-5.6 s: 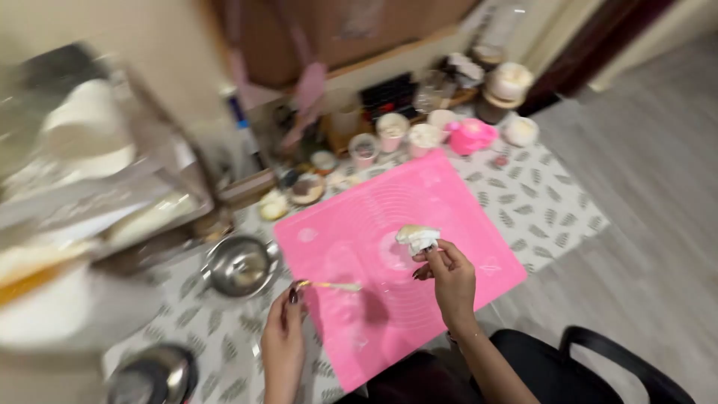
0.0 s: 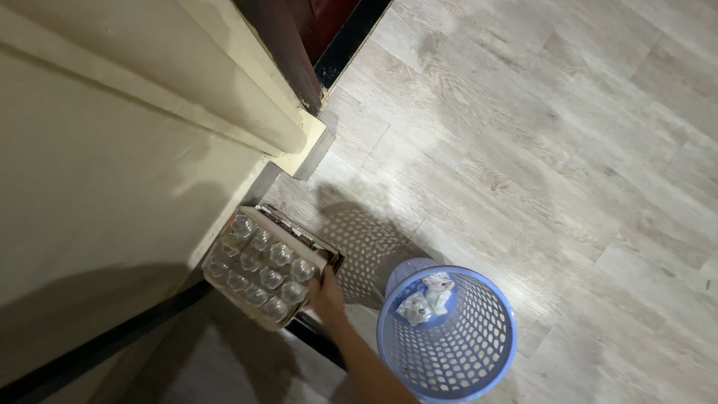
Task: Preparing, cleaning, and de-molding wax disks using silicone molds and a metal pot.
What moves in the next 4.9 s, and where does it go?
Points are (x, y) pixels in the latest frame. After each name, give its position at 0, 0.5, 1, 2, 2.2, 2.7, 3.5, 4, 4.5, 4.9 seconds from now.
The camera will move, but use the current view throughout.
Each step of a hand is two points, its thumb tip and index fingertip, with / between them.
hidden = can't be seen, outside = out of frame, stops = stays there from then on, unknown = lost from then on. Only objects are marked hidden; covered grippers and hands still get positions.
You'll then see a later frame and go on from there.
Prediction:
clear plastic multi-cavity tray: (263, 267) (278, 271) (278, 271) hidden hidden hidden hidden hidden hidden hidden
right hand: (312, 278)/(319, 269) (373, 341)/(369, 340) outside outside outside outside outside outside outside outside

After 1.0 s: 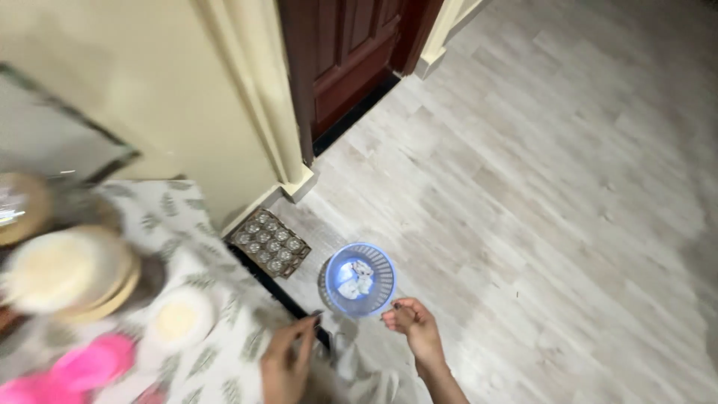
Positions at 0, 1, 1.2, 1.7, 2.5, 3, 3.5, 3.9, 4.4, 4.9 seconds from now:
left hand: (312, 339)/(308, 323) outside outside outside outside outside outside outside outside outside
right hand: (399, 310)/(392, 308) outside outside outside outside outside outside outside outside outside

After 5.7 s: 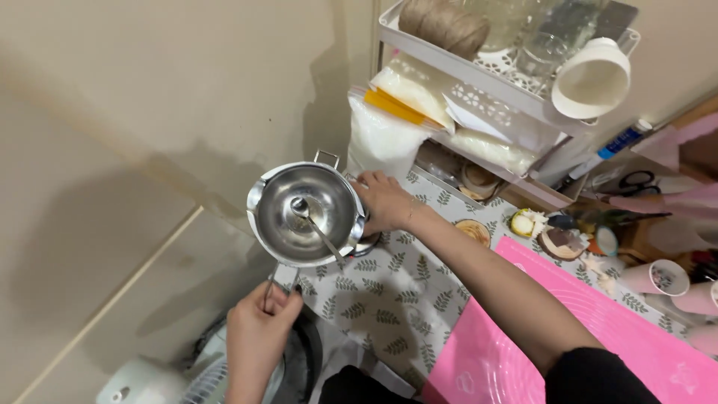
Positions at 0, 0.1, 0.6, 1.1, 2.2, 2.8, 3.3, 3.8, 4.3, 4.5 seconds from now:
steel melting pot with wire handle: (306, 214) (306, 208) (304, 203) (316, 204) (349, 216) (383, 223) (376, 223) (362, 225) (353, 218) (355, 211)
silver metal spoon: (319, 230) (318, 223) (317, 217) (331, 220) (356, 231) (385, 232) (366, 241) (372, 238) (489, 279) (492, 286)
clear plastic beaker: (355, 186) (355, 183) (399, 194) (482, 236) stops
left hand: (296, 295)/(283, 310) (294, 289)/(281, 304) (293, 282)/(283, 296) (304, 278)/(294, 294) (328, 288)/(317, 298) (352, 292)/(340, 297) (349, 289)/(337, 294) (337, 287)/(326, 295) (339, 272)/(331, 284) (344, 266)/(335, 279)
right hand: (360, 233)/(348, 179) (354, 229)/(345, 187) (405, 217)/(409, 170) (478, 251)/(502, 221) (416, 256)/(431, 245) (402, 247)/(406, 240) (387, 261)/(385, 254) (394, 259)/(379, 261) (497, 310)/(484, 307) (499, 318)/(487, 312)

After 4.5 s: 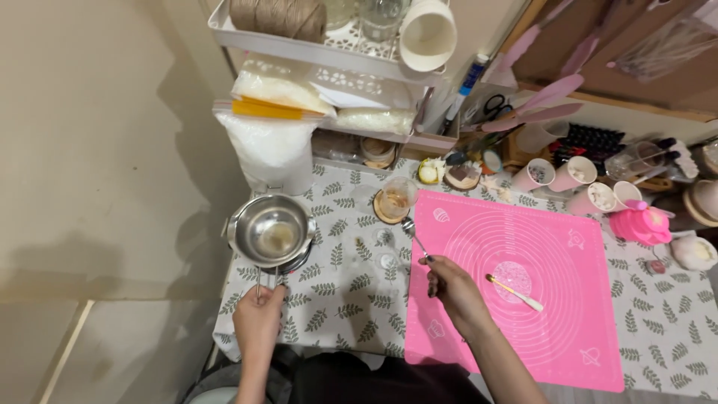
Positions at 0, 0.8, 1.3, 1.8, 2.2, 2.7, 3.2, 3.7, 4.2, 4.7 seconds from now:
steel melting pot with wire handle: (270, 230) (255, 226) stops
silver metal spoon: (417, 239) (434, 237) (448, 240) (445, 244) (444, 243) (450, 248) (445, 247) (440, 241) (417, 235) (416, 271)
white paper towel sheet: hidden hidden hidden hidden hidden hidden hidden (341, 139) (402, 223) (396, 239)
left hand: (282, 288)/(279, 305) (318, 88)/(299, 76) (322, 83)/(311, 86) (297, 77)/(294, 80) (289, 72)/(279, 70) (289, 87)/(273, 79) (297, 75)/(286, 73) (312, 160)/(306, 143) (369, 217)/(380, 192) (386, 236)/(381, 219)
right hand: (432, 263)/(422, 264) (449, 262)/(434, 263) (462, 264)/(448, 265) (457, 268)/(444, 269) (456, 269)/(443, 269) (462, 275)/(450, 274) (457, 274)/(445, 273) (454, 267)/(441, 267) (435, 265)/(421, 269) (426, 278)/(416, 279)

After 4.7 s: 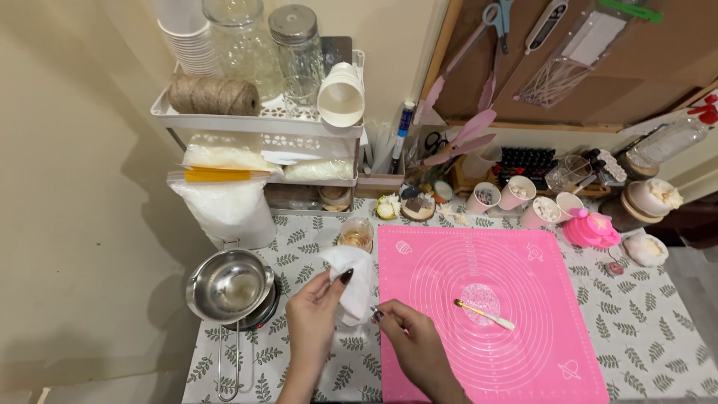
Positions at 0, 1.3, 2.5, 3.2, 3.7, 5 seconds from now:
silver metal spoon: (372, 312) (324, 329) (372, 302) (440, 304) (534, 295) (533, 323)
white paper towel sheet: (351, 283) (311, 320) (356, 286) (408, 293) (497, 285) (492, 327)
pink paper cup with white interior: hidden (342, 100) (426, 260) (510, 264) (519, 267) (519, 267)
left hand: (340, 282)/(335, 265) (306, 321)/(307, 302) (346, 285)/(351, 274) (409, 294)/(410, 286) (489, 281)/(491, 279) (467, 314)/(471, 310)
right hand: (382, 318)/(374, 320) (352, 78)/(355, 68) (445, 260)/(441, 251) (527, 264)/(522, 256) (543, 289)/(531, 282) (521, 337)/(513, 334)

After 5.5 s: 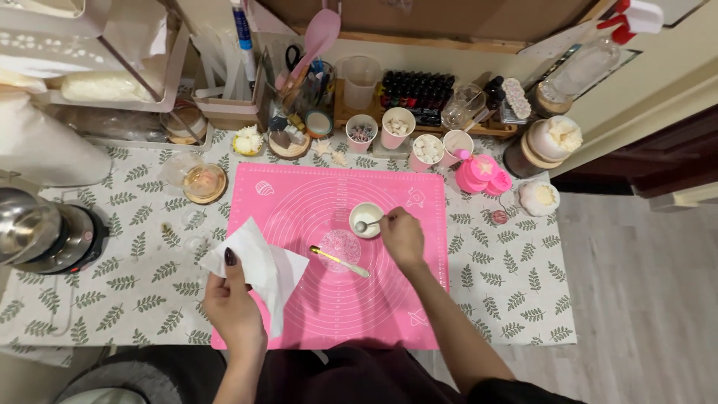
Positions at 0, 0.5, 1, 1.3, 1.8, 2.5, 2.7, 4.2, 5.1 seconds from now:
gold spoon with white handle: (340, 261) (340, 261) (340, 261) (340, 261) (340, 261) (340, 261) (340, 261) (340, 261) (317, 228)
silver metal spoon: (371, 223) (377, 215) (494, 238) stops
white paper towel sheet: (258, 272) (269, 275) (253, 261) (235, 258) (312, 265) (318, 272) (328, 267) (335, 303) (234, 314)
pink paper cup with white interior: (366, 220) (371, 219) (484, 236) stops
left hand: (231, 257)/(247, 254) (242, 258)/(252, 252) (223, 240)/(243, 249) (207, 239)/(230, 244) (279, 251)/(298, 240) (278, 257)/(302, 257) (286, 285)/(306, 271) (319, 295)/(332, 287) (214, 312)/(230, 301)
right hand: (386, 216)/(390, 217) (387, 218)/(389, 216) (501, 239)/(503, 241) (496, 243)/(509, 246) (334, 269)/(322, 268) (357, 267)/(346, 254) (369, 260)/(358, 256) (359, 283)/(344, 275) (331, 246)/(333, 243)

